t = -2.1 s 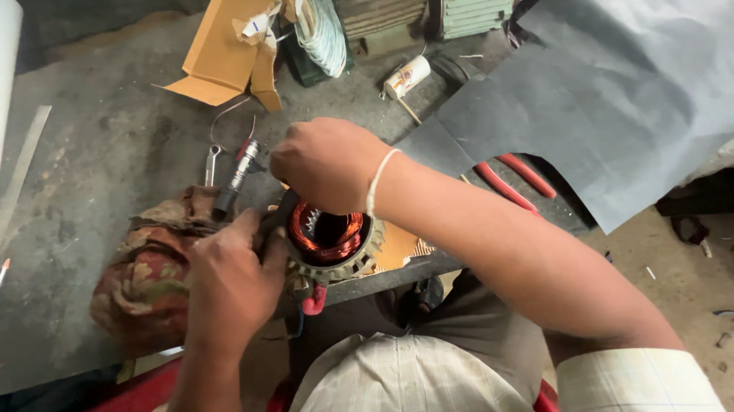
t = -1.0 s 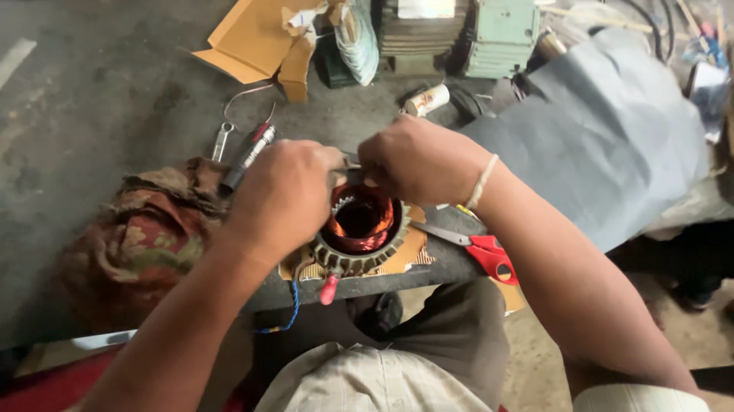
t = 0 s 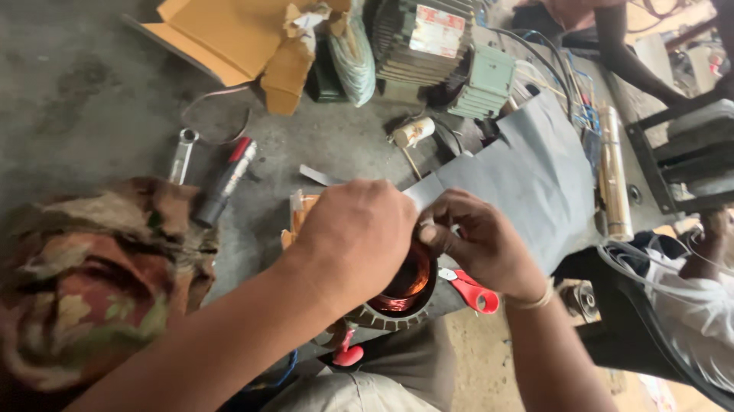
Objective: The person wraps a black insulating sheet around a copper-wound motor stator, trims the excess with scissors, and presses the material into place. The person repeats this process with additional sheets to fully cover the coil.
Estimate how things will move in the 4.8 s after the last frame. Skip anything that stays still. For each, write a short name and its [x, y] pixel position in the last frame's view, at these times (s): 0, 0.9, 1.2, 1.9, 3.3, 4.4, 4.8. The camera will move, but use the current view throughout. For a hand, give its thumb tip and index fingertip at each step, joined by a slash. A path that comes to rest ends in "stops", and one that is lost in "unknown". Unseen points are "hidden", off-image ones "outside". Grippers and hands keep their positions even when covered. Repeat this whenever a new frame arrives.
black insulating sheet piece: [417, 232] [416, 239] [404, 233] [368, 235] [366, 222] [363, 228] [356, 229]
left hand: [393, 227]/[389, 226] [386, 229]/[383, 229] [379, 227]/[378, 228] [348, 240]/[351, 224] [336, 232]/[337, 200] [345, 237]/[335, 224] [339, 242]/[325, 227]
right hand: [426, 228]/[421, 217] [474, 193]/[397, 183] [455, 189]/[387, 185] [369, 234]/[369, 221] [374, 244]/[356, 184] [378, 236]/[376, 223] [375, 240]/[374, 229]

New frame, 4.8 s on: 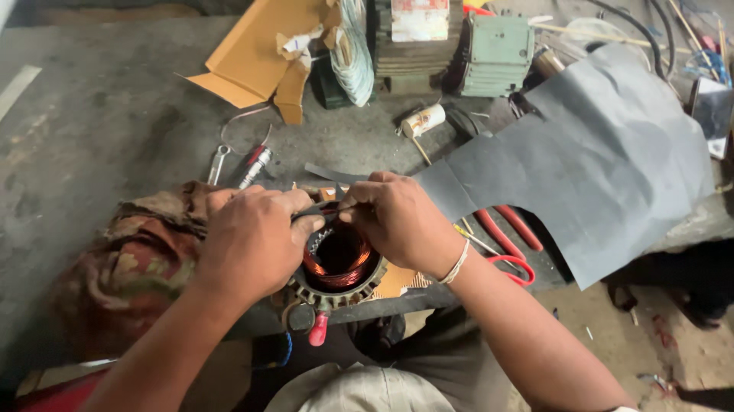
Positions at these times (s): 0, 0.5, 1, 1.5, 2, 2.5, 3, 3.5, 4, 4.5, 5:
red-handled scissors: [507, 268] [507, 268] [507, 268] [507, 268] [507, 268] [507, 268] [476, 270] [505, 272] [459, 265] [444, 244] [456, 251]
black insulating sheet piece: [321, 208] [308, 216] [344, 212] [353, 210] [326, 209] [321, 214] [297, 228] [306, 221] [314, 218] stops
left hand: [316, 222]/[309, 210] [294, 230]/[289, 232] [335, 215]/[339, 201] [334, 218]/[342, 215] [288, 287]/[321, 244] [300, 259]/[312, 236] [270, 292]/[284, 264] [388, 334]/[358, 235] [402, 324]/[373, 232] [401, 322]/[371, 243] [403, 330]/[378, 246]
right hand: [347, 219]/[348, 209] [336, 218]/[331, 211] [362, 215]/[361, 205] [370, 221]/[368, 215] [405, 302]/[353, 232] [345, 322]/[345, 237] [518, 276]/[510, 258] [531, 303]/[527, 277] [496, 305]/[482, 258] [494, 276]/[465, 241] [497, 289]/[479, 246]

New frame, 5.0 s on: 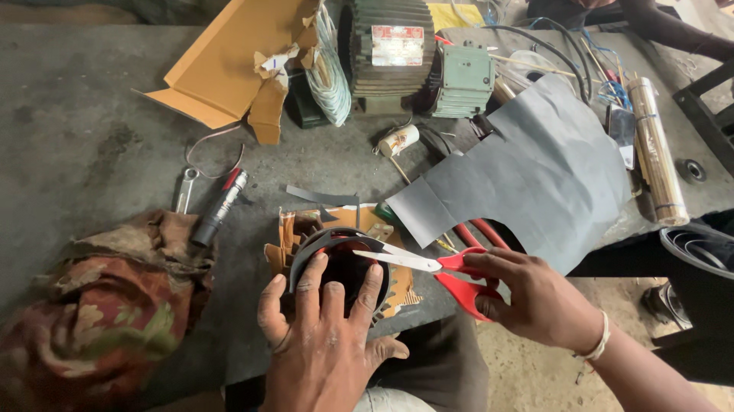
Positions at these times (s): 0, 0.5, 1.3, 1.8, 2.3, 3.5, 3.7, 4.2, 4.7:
red-handled scissors: [443, 265] [444, 258] [423, 226] [418, 222] [405, 210] [368, 203] [363, 203] [422, 170] [381, 178]
black insulating sheet piece: [310, 245] [309, 245] [315, 243] [317, 246] [320, 249] [331, 253] [321, 248] [298, 245] [295, 248]
left hand: [410, 350]/[375, 268] [409, 348]/[378, 269] [372, 310]/[374, 266] [373, 315]/[380, 269] [381, 310]/[385, 267] [390, 268]/[368, 291] [383, 271]/[371, 267] [362, 318]/[358, 286] [292, 282]/[276, 253]
right hand: [482, 298]/[462, 260] [487, 281]/[464, 249] [472, 233]/[444, 210] [471, 225]/[445, 204] [457, 205]/[426, 187] [410, 166]/[379, 178] [407, 163]/[376, 174] [476, 149]/[436, 133] [435, 145]/[402, 139]

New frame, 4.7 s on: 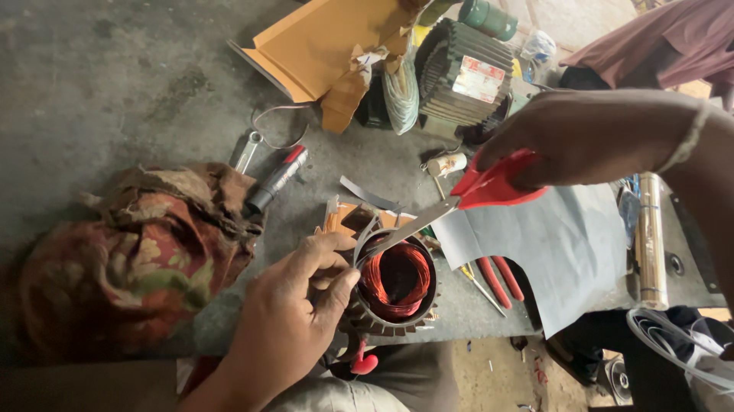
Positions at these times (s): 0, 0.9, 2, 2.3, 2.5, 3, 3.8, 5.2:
red-handled scissors: [456, 201] [406, 194] hidden hidden [392, 249] [518, 255] [483, 262] [494, 272]
black insulating sheet offcut: hidden hidden hidden [306, 253] [230, 224] [234, 138] [245, 127] [245, 127]
left hand: [353, 274]/[347, 242] [349, 279]/[345, 259] [349, 290]/[348, 269] [297, 277]/[301, 262] [213, 253]/[218, 237] [221, 180]/[214, 143] [505, 211]/[517, 135] [364, 249]/[363, 200]
right hand: [507, 185]/[472, 170] [453, 142]/[467, 139] [374, 227]/[386, 217] [396, 243]/[409, 230] [455, 230]/[476, 224] [546, 285]/[548, 261] [486, 277]/[487, 254] [381, 264]/[382, 189]

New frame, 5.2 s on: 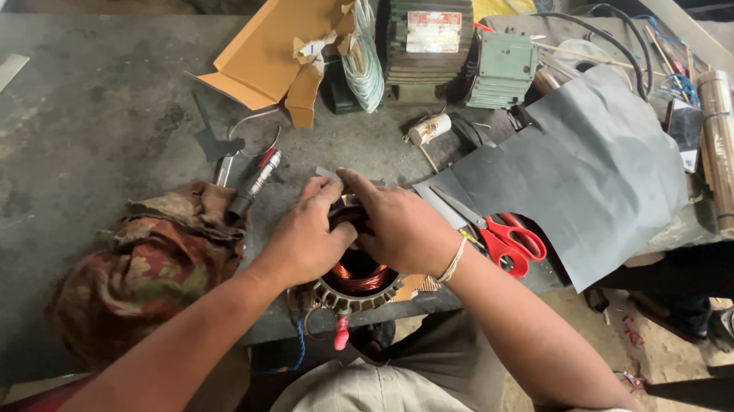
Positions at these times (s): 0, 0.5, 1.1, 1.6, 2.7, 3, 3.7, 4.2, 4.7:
red-handled scissors: [487, 229] [487, 229] [487, 229] [487, 229] [554, 228] [479, 229] [447, 230] [470, 286] [463, 284]
left hand: [348, 229]/[341, 182] [339, 235]/[349, 195] [351, 277]/[343, 234] [361, 317]/[359, 275] [328, 219]/[337, 202] [346, 233]/[352, 223] [341, 261]/[332, 240] [362, 236]/[366, 221] [403, 343]/[386, 268]
right hand: [359, 241]/[343, 168] [360, 236]/[342, 175] [391, 314]/[392, 242] [370, 317]/[380, 257] [554, 246]/[563, 220] [507, 269]/[506, 227] [490, 261]/[475, 224] [499, 333]/[497, 289] [491, 329]/[490, 286]

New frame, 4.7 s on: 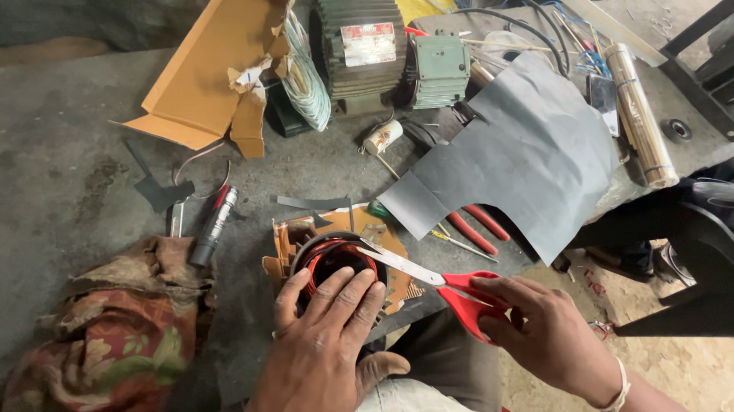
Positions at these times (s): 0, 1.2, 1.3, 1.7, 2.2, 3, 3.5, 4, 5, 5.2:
red-handled scissors: [445, 282] [436, 237] [435, 232] [424, 229] [419, 220] [408, 210] [398, 209] [397, 206] [384, 196] [378, 196]
left hand: [404, 358]/[371, 285] [324, 263]/[323, 242] [324, 255]/[326, 239] [328, 253]/[326, 243] [327, 251]/[323, 244] [318, 276]/[296, 241] [321, 277]/[301, 245] [322, 275]/[299, 245] stops
right hand: [481, 319]/[471, 277] [484, 250]/[462, 219] [483, 243]/[461, 215] [472, 237]/[447, 211] [464, 222]/[444, 202] [457, 206]/[432, 186] [449, 204]/[423, 186] [446, 198]/[418, 182] [431, 175]/[396, 168] [423, 168]/[382, 162]

